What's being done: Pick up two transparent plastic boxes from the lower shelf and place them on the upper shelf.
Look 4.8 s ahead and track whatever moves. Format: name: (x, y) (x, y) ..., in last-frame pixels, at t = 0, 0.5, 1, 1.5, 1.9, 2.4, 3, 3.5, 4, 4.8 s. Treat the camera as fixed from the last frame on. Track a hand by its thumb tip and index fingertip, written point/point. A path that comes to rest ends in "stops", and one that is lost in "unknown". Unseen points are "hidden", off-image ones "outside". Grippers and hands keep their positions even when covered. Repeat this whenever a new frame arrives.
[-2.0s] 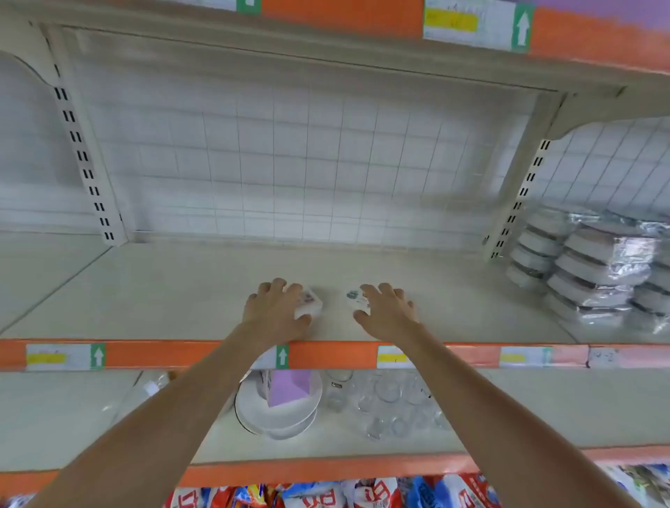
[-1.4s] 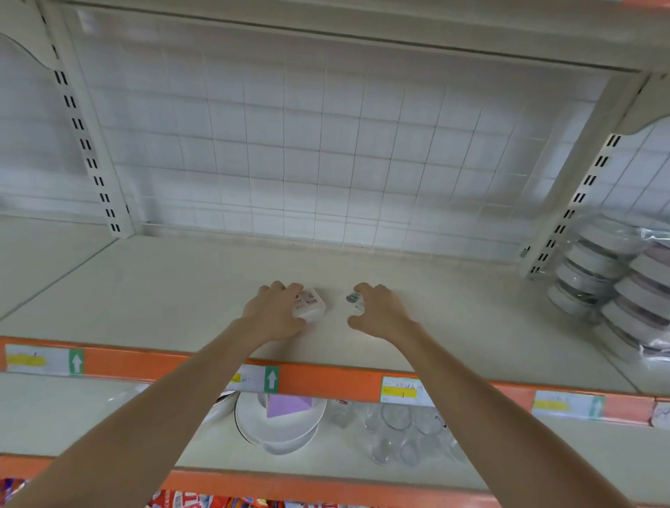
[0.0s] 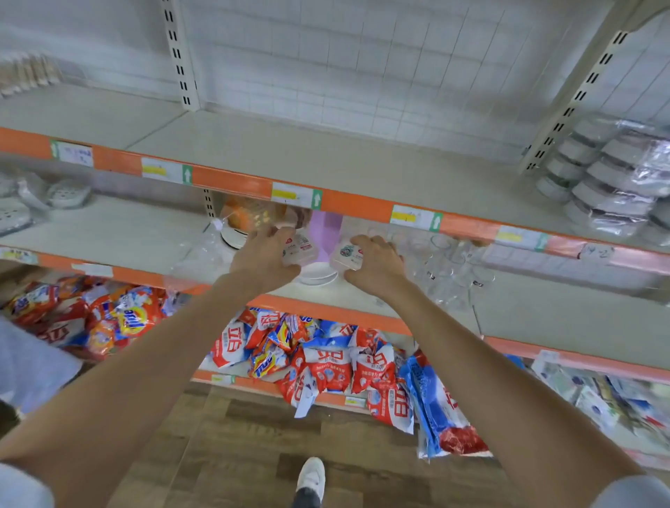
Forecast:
clear plastic box with label: (298, 249) (284, 314) (237, 426) outside outside hidden hidden hidden hidden hidden
clear plastic box with label: (348, 257) (324, 308) (275, 389) outside outside hidden hidden hidden hidden hidden
left hand: (294, 266)/(292, 226) (283, 333)/(272, 290) (245, 451)/(208, 410) outside unknown
right hand: (348, 271)/(352, 237) (331, 324)/(326, 289) (287, 401)/(269, 362) outside outside unknown

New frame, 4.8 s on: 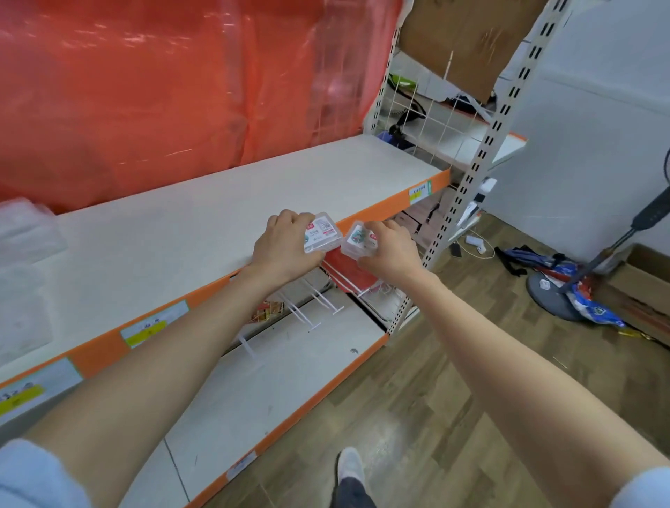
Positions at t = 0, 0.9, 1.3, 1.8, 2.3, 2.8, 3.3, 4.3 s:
clear plastic box with label: (321, 234) (338, 172) (330, 154) (323, 157) (322, 156) (321, 154) (316, 145) (316, 145)
clear plastic box with label: (360, 241) (366, 172) (358, 156) (344, 156) (336, 155) (343, 149) (337, 141) (337, 142)
left hand: (319, 247)/(311, 211) (344, 176)/(332, 154) (335, 159)/(324, 139) (329, 160)/(319, 143) (333, 160)/(319, 139) (346, 164)/(329, 147) (340, 155)/(323, 140) (326, 153)/(306, 143)
right hand: (361, 257)/(365, 224) (374, 176)/(372, 155) (365, 159)/(361, 138) (356, 155)/(343, 140) (354, 153)/(337, 142) (351, 160)/(343, 150) (344, 151)/(337, 139) (340, 149)/(332, 153)

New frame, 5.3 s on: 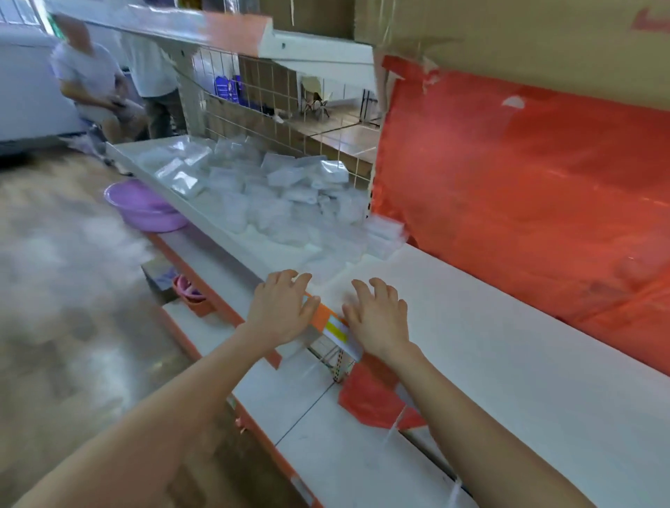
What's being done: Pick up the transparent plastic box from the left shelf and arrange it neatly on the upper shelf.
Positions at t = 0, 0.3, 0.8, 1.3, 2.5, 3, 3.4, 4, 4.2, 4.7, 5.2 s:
clear plastic box with label: hidden hidden (340, 237) (346, 236) (379, 246) (380, 268) (373, 251) stops
clear plastic box with label: hidden hidden hidden (315, 252) (315, 252) (328, 251) (334, 236) (335, 214) (349, 212) (341, 227) (366, 259)
left hand: (320, 295)/(307, 272) (313, 283)/(304, 267) (337, 266)/(330, 241) (331, 235)/(328, 220) (370, 269)/(387, 234) (345, 270)/(332, 244) (346, 252)/(348, 231) (334, 234)/(344, 213) (340, 237)/(344, 208) (338, 238)/(350, 230) (374, 263)/(391, 259)
right hand: (347, 302)/(355, 279) (337, 291)/(347, 271) (352, 243)/(358, 228) (364, 245)/(364, 235) (381, 274)/(394, 237) (379, 285)/(401, 264) (375, 260)/(383, 253) (358, 241)/(355, 229) (365, 241)/(371, 230) (363, 252)/(376, 222) (372, 290)/(379, 263)

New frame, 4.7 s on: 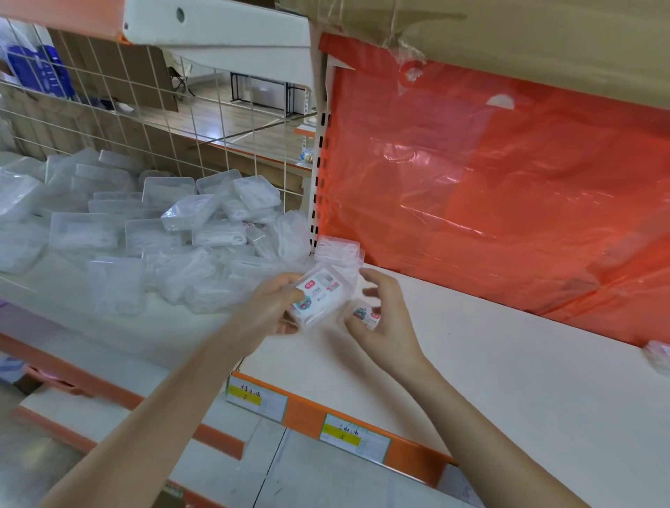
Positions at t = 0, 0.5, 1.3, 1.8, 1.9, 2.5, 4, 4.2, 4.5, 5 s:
clear plastic box with label: (365, 315) (365, 315) (456, 374) (474, 383) (508, 396) outside outside outside stops
clear plastic box with label: (317, 295) (375, 344) (371, 327) (424, 351) (449, 360) outside outside outside outside outside
left hand: (303, 297)/(317, 284) (368, 328)/(380, 310) (361, 343)/(371, 317) (408, 370)/(410, 334) (434, 377)/(431, 340) outside/(649, 413) outside stops
right hand: (347, 313)/(353, 270) (376, 366)/(369, 320) (453, 399)/(466, 377) (471, 409)/(481, 377) (506, 422)/(510, 384) outside outside outside stops

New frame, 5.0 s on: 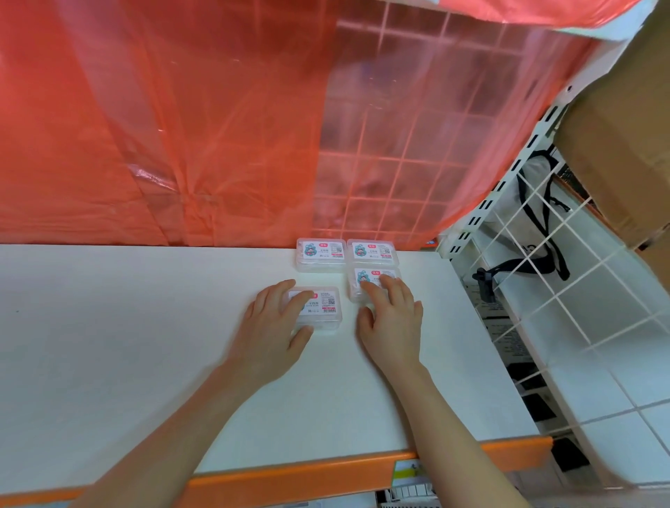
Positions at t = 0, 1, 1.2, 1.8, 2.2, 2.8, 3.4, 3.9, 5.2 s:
clear plastic box with label: (315, 306) (323, 286) (324, 285) stops
left hand: (307, 322)/(308, 291) (327, 329)/(323, 298) (329, 330)/(326, 294) (331, 330)/(328, 291) (332, 330)/(327, 291) (330, 331)/(325, 291) (87, 377)/(75, 354) outside outside
right hand: (368, 310)/(363, 290) (369, 314)/(367, 286) (368, 316)/(366, 288) (368, 311)/(366, 289) (367, 310)/(362, 293) (367, 315)/(364, 291) (173, 327)/(178, 284) outside outside

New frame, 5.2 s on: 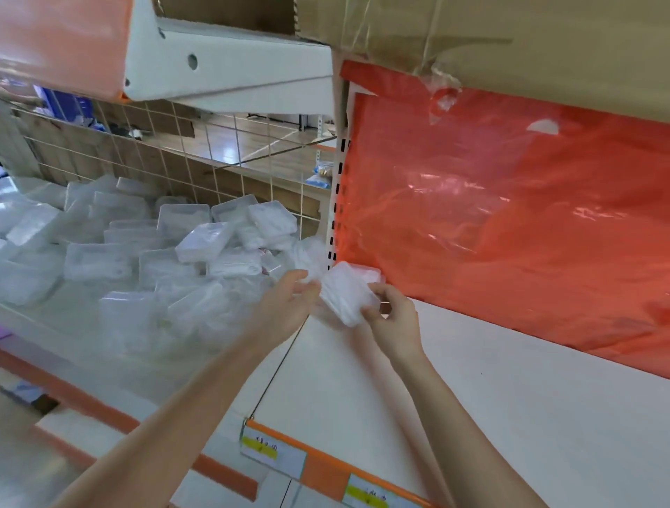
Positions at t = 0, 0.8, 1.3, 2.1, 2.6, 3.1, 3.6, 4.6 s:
clear plastic box with label: (349, 293) (362, 321) (412, 345) (419, 342) (434, 348) (434, 348) (434, 348) (416, 342)
clear plastic box with label: (365, 274) (365, 274) (365, 274) (366, 285) (396, 315) (402, 330) (369, 325) (361, 351)
left hand: (319, 282)/(314, 275) (347, 350)/(359, 293) (361, 347)/(371, 321) (377, 294)/(380, 269) (409, 343)/(393, 290) (398, 356)/(379, 296) (352, 328)/(367, 307) (368, 370)/(354, 318)
right hand: (367, 308)/(362, 289) (362, 348)/(372, 294) (411, 364)/(420, 341) (424, 366)/(424, 351) (413, 344)/(422, 310) (395, 356)/(411, 310) (381, 354)/(391, 297) (410, 360)/(424, 327)

